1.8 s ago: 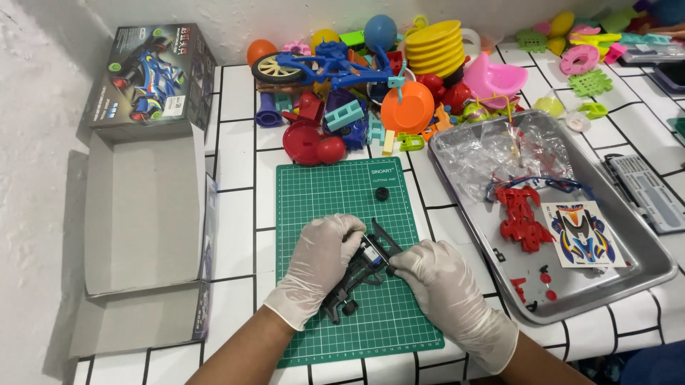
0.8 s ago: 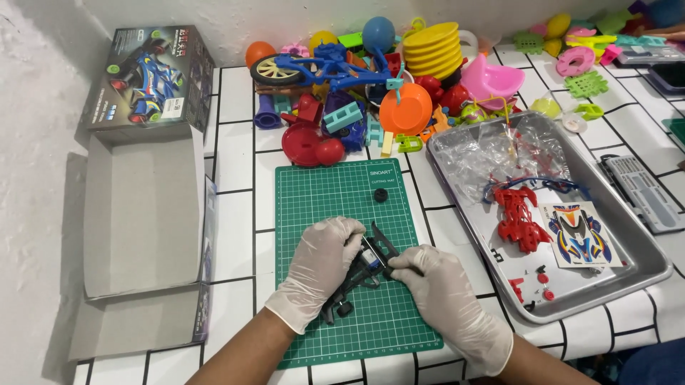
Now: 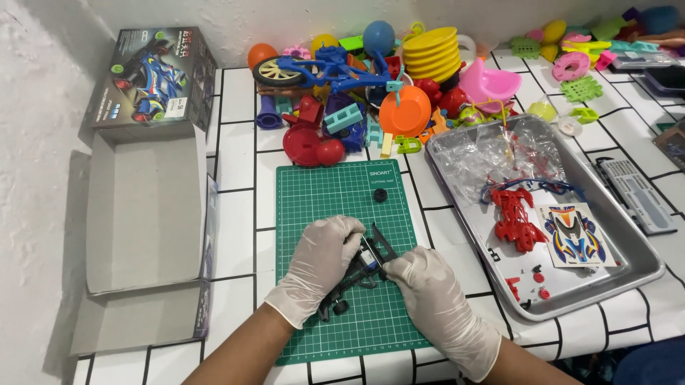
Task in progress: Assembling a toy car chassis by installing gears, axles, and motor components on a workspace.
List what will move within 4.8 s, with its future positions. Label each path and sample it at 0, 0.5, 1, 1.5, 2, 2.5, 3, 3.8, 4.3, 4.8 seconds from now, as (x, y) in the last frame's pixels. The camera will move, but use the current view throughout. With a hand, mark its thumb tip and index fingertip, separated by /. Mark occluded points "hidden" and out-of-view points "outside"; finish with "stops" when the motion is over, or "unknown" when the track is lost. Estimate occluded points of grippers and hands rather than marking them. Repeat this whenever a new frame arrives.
black toy car chassis: (353, 274) (353, 273) (352, 274) (351, 282) (352, 284) (360, 280) (356, 291) (358, 302) (358, 296) (357, 283)
small lime green gear: hidden hidden (365, 233) (365, 235) (369, 235) (388, 259) (394, 288) (400, 305) (411, 281) (398, 263)
left hand: (360, 234)/(366, 230) (360, 233)/(365, 230) (359, 236)/(367, 227) (361, 239)/(368, 236) (363, 238)/(374, 232) (384, 261)/(388, 259) (396, 291)/(396, 285) (389, 305)/(395, 300) (384, 336)/(377, 278) (377, 291)/(370, 257)
right hand: (390, 273)/(386, 269) (388, 272)/(389, 268) (386, 278)/(388, 271) (389, 280)/(391, 273) (391, 282)/(393, 275) (376, 297)/(390, 249) (402, 312)/(405, 266) (407, 300)/(410, 309) (416, 277)/(410, 286) (407, 262)/(396, 267)

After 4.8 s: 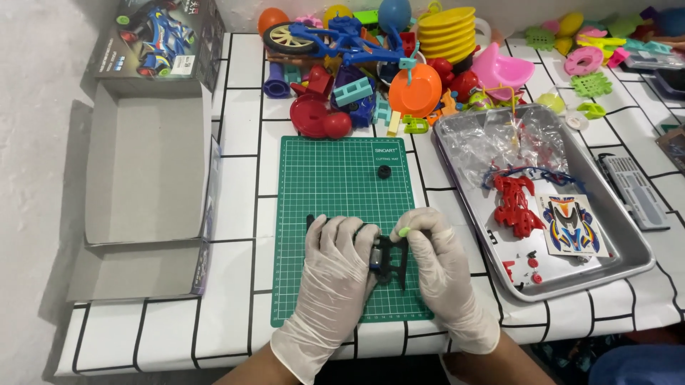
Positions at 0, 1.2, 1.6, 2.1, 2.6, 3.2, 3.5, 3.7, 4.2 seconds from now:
small lime green gear: (404, 232) (407, 271) (403, 274) (401, 277) (400, 270) (401, 264) stops
left hand: (378, 262)/(374, 227) (399, 269)/(395, 258) (400, 275)/(395, 267) (397, 273)/(397, 267) (397, 264)/(396, 269) (396, 260)/(398, 273) (391, 258)/(397, 268) (393, 255)/(399, 262) (393, 254)/(398, 262)
right hand: (413, 231)/(401, 235) (413, 266)/(404, 274) (407, 271)/(408, 285) (405, 275)/(408, 285) (405, 267)/(404, 278) (406, 265)/(406, 273) (400, 263)/(403, 276) stops

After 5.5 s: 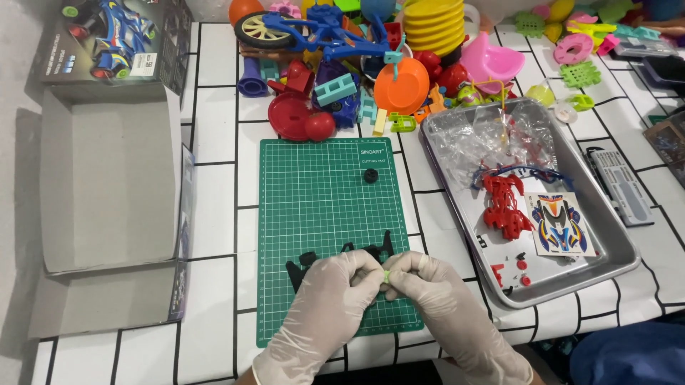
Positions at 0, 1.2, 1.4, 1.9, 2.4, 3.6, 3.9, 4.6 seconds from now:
black toy car chassis: (340, 266) (348, 254) (345, 256) (350, 258) (333, 200) (338, 204) (339, 207) (339, 210)
small lime green gear: (385, 276) (378, 253) (368, 241) (378, 239) (354, 162) (342, 173) (337, 184) (334, 187)
left hand: (379, 274)/(378, 298) (369, 268)/(371, 238) (357, 257)/(345, 208) (360, 251)/(359, 230) (342, 178)/(347, 159) (343, 187)/(343, 159) (345, 190)/(335, 144) (343, 191)/(350, 174)
right hand: (388, 277)/(392, 290) (416, 275)/(407, 259) (382, 301)/(398, 280) (380, 262)/(384, 249) (362, 192)/(361, 159) (372, 191)/(374, 174) (372, 193)/(374, 178) (381, 188)/(376, 174)

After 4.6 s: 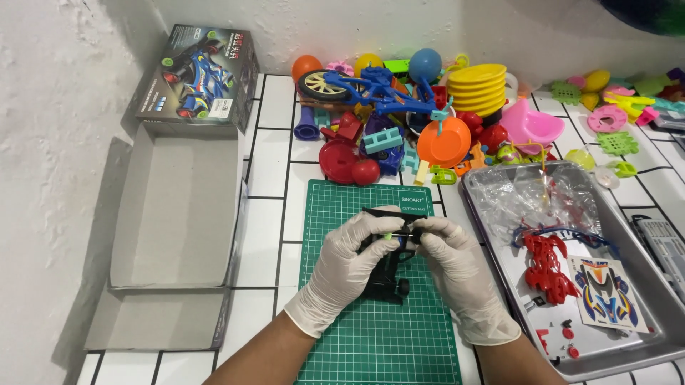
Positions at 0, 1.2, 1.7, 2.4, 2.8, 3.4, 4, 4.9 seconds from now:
left hand: (396, 239)/(404, 224) (392, 243)/(397, 217) (390, 232)/(391, 209) (387, 230)/(386, 207) (386, 231)/(386, 209) (387, 236)/(389, 214) (386, 228)/(388, 210) (388, 240)/(390, 204)
right hand: (425, 238)/(420, 224) (422, 238)/(428, 223) (421, 240)/(429, 226) (425, 245)/(428, 230) (425, 248)/(427, 232) (424, 247)/(434, 229) (419, 240)/(427, 217) (422, 234)/(425, 215)

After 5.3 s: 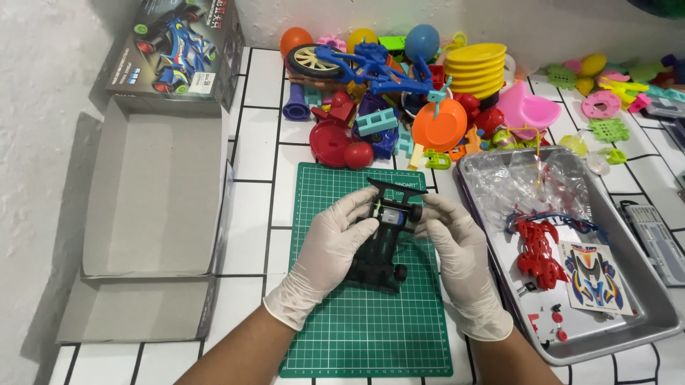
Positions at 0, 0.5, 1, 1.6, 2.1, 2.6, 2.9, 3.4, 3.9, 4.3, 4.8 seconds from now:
black toy car chassis: (384, 236) (381, 235) (377, 230) (405, 242) (368, 203) (348, 184) (352, 184) (359, 189) stops
small lime green gear: (378, 207) (375, 207) (369, 200) (390, 268) (369, 234) (362, 211) (367, 214) (372, 218) stops
small black wheel: hidden hidden hidden hidden (411, 213) (392, 212) (385, 216) stops
left hand: (377, 222)/(376, 187) (377, 221)/(374, 184) (372, 217)/(362, 175) (351, 196)/(379, 185) (373, 216)/(372, 185) (361, 199)/(347, 168) (364, 202)/(346, 169) (369, 206)/(353, 175) stops
right hand: (425, 221)/(421, 201) (428, 230)/(420, 203) (426, 229)/(413, 208) (426, 218)/(429, 187) (402, 206)/(406, 186) (387, 225)/(389, 194) (383, 228)/(384, 202) (383, 228)/(385, 203) stops

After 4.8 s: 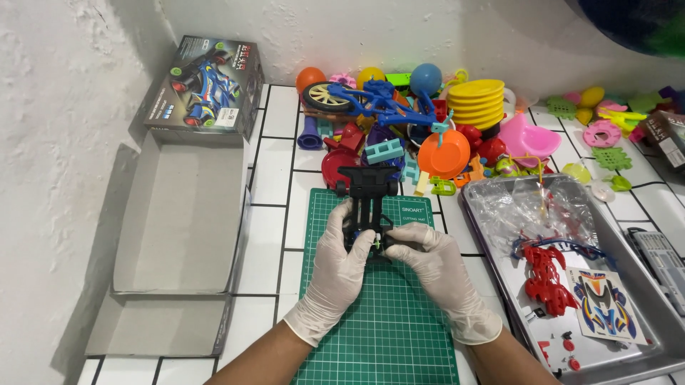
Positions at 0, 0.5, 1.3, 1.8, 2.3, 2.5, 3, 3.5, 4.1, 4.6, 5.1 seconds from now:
black toy car chassis: (367, 214) (364, 212) (355, 229) (359, 233) (359, 235) (359, 236) (359, 237) (366, 241) (372, 239) (378, 245) (363, 234)
small lime green gear: (377, 241) (381, 237) (376, 247) (379, 252) (377, 254) (377, 255) (375, 255) (386, 258) (384, 260) (383, 257) (383, 253)
small black wheel: (386, 241) (391, 234) (389, 244) (390, 253) (389, 255) (388, 253) (386, 254) (395, 255) hidden hidden (392, 254)
left hand: (374, 229)/(360, 203) (376, 226)/(369, 209) (367, 217)/(365, 224) (372, 220)/(368, 227) (372, 223)/(366, 231) (372, 223)/(366, 231) (371, 226)/(367, 226) (385, 230)/(394, 217) (384, 228)/(403, 244) (395, 230)/(410, 250) (359, 216)/(377, 214)
right hand: (385, 250)/(389, 231) (386, 245)/(386, 217) (398, 236)/(385, 234) (400, 235)/(388, 259) (398, 244)/(384, 254) (384, 256)/(373, 250) (382, 257)/(373, 249) (396, 244)/(388, 267) (384, 241)/(377, 232) (370, 253)/(374, 239) (450, 253)/(434, 239)

